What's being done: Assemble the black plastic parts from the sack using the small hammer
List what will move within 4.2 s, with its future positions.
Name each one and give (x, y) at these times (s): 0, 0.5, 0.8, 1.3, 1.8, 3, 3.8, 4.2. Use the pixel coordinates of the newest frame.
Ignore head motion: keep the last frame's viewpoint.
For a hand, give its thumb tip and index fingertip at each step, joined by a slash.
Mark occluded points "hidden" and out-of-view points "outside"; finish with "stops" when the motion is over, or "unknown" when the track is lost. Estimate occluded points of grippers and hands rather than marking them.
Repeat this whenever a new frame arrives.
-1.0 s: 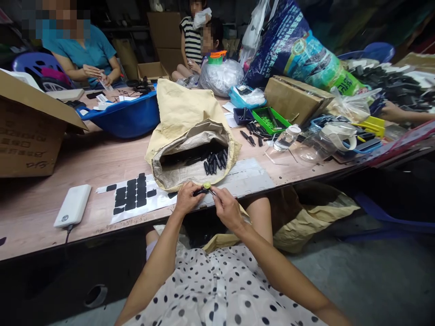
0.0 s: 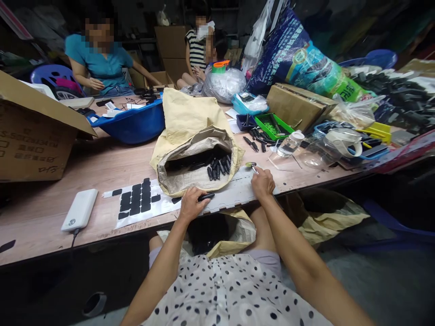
small hammer with yellow tip and black handle: (256, 170) (252, 169) (251, 169) (251, 169) (251, 168) (219, 196) (252, 173) (249, 171)
black plastic part: hidden hidden hidden (202, 170) (204, 196) (204, 196) (205, 196) (209, 208)
left hand: (207, 198)/(207, 196) (206, 201)/(206, 198) (211, 230)/(213, 225) (206, 173)/(205, 174) (205, 196)/(205, 194) (205, 198)/(207, 196) (206, 199)/(205, 196) (209, 210)/(210, 207)
right hand: (256, 174)/(253, 168) (253, 173)/(250, 167) (252, 173)/(249, 167) (251, 173)/(248, 167) (251, 173)/(248, 167) (220, 199)/(214, 190) (252, 177)/(249, 170) (250, 176)/(247, 169)

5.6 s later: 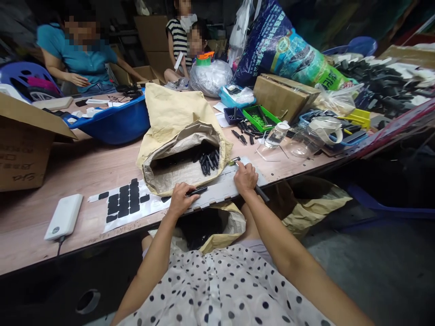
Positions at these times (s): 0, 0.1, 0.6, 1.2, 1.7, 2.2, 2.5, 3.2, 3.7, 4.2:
small hammer with yellow tip and black handle: (239, 165) (242, 165) (211, 191) (207, 191) (225, 178) (241, 162) (242, 162) (241, 163) (240, 162) (246, 162)
black plastic part: (197, 191) (198, 191) (197, 190) (195, 191) (199, 190) (198, 190) (210, 214) hidden hidden hidden
left hand: (198, 194)/(196, 191) (198, 193)/(196, 191) (197, 193)/(196, 191) (198, 193)/(197, 191) (197, 194)/(197, 192) (197, 193)/(196, 192) (207, 215)/(206, 212) (165, 171)/(163, 163) (198, 195)/(202, 192) (195, 194)/(195, 191)
right hand: (240, 170)/(237, 163) (243, 169)/(240, 162) (213, 193)/(205, 185) (210, 194)/(202, 186) (228, 181)/(221, 172) (242, 165)/(239, 160) (242, 165)/(239, 160) (241, 166)/(238, 161) (241, 166)/(238, 161) (245, 166)/(242, 159)

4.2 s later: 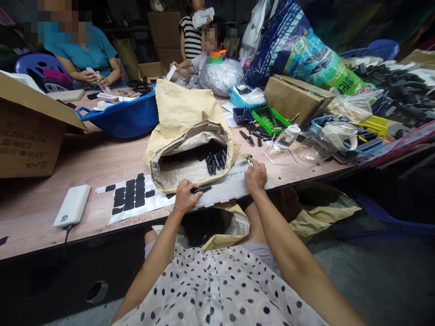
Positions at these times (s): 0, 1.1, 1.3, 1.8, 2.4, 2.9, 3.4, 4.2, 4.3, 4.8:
small hammer with yellow tip and black handle: (251, 163) (213, 190) (221, 182) (249, 163) (248, 163) (248, 164) (248, 163) (213, 189) stops
black plastic part: (201, 188) (200, 189) (202, 188) (202, 188) (207, 210) hidden hidden hidden hidden hidden
black plastic part: hidden hidden hidden hidden hidden (206, 165) (202, 190) (200, 188) stops
left hand: (198, 192)/(199, 189) (199, 192)/(199, 189) (199, 192)/(199, 189) (200, 192)/(199, 190) (209, 210)/(207, 207) (207, 171)/(203, 174) (199, 194)/(200, 192) (201, 191)/(201, 188) stops
right hand: (250, 166)/(248, 160) (214, 192)/(208, 184) (224, 185)/(219, 176) (250, 168)/(247, 162) (249, 168)/(246, 162) (248, 168)/(245, 162) (248, 168)/(246, 163) (213, 191)/(206, 183) stops

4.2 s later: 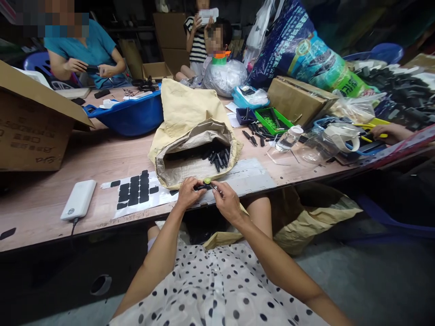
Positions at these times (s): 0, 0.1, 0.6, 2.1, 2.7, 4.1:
small hammer with yellow tip and black handle: (215, 187) (214, 187) (214, 190) (258, 160) stops
left hand: (203, 189)/(203, 187) (203, 189)/(203, 187) (203, 189)/(205, 185) (204, 192)/(204, 191) (210, 227)/(214, 218) (214, 167)/(211, 167)
right hand: (215, 190)/(208, 181) (214, 190)/(207, 181) (215, 192)/(208, 184) (257, 164)/(254, 159) stops

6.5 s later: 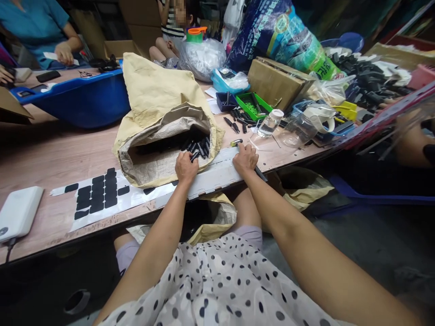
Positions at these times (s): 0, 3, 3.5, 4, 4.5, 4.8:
small hammer with yellow tip and black handle: (241, 148) (247, 157) (245, 156) (226, 171) (198, 193) (201, 189)
black plastic part: (194, 157) (194, 156) (181, 172) (185, 186) stops
left hand: (194, 160)/(194, 158) (194, 159)/(194, 159) (182, 174)/(182, 172) (186, 188)/(185, 184) stops
right hand: (238, 153)/(237, 146) (228, 200)/(233, 199) (245, 159)/(245, 159) unknown

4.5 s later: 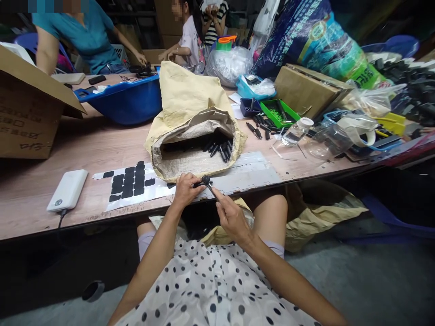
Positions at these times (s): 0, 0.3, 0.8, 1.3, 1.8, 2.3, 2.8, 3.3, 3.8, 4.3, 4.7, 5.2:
small hammer with yellow tip and black handle: (215, 193) (218, 190) (253, 173) (253, 158) (252, 157) (251, 157) (249, 158) (232, 178) (215, 193) (234, 178) (259, 154) (259, 153)
black plastic part: hidden hidden hidden hidden hidden (218, 153) (208, 181) (205, 184) (204, 184) (206, 184) (206, 184) hidden
left hand: (203, 185)/(204, 183) (202, 185)/(204, 182) (204, 187)/(203, 182) (201, 185)/(201, 183) (205, 229)/(208, 228) (220, 156)/(219, 158) (208, 182)/(208, 179) (204, 187)/(204, 182) (204, 187)/(206, 185) (205, 187)/(205, 184) (205, 185)/(205, 182) (215, 231)/(214, 218)
right hand: (217, 203)/(208, 186) (221, 200)/(213, 184) (252, 179)/(250, 166) (254, 167)/(250, 158) (252, 167)/(250, 158) (250, 166)/(249, 158) (251, 164)/(252, 156) (236, 184)/(228, 174) (220, 199)/(208, 186) (237, 185)/(229, 172) (263, 159)/(258, 153) (258, 158)/(258, 151)

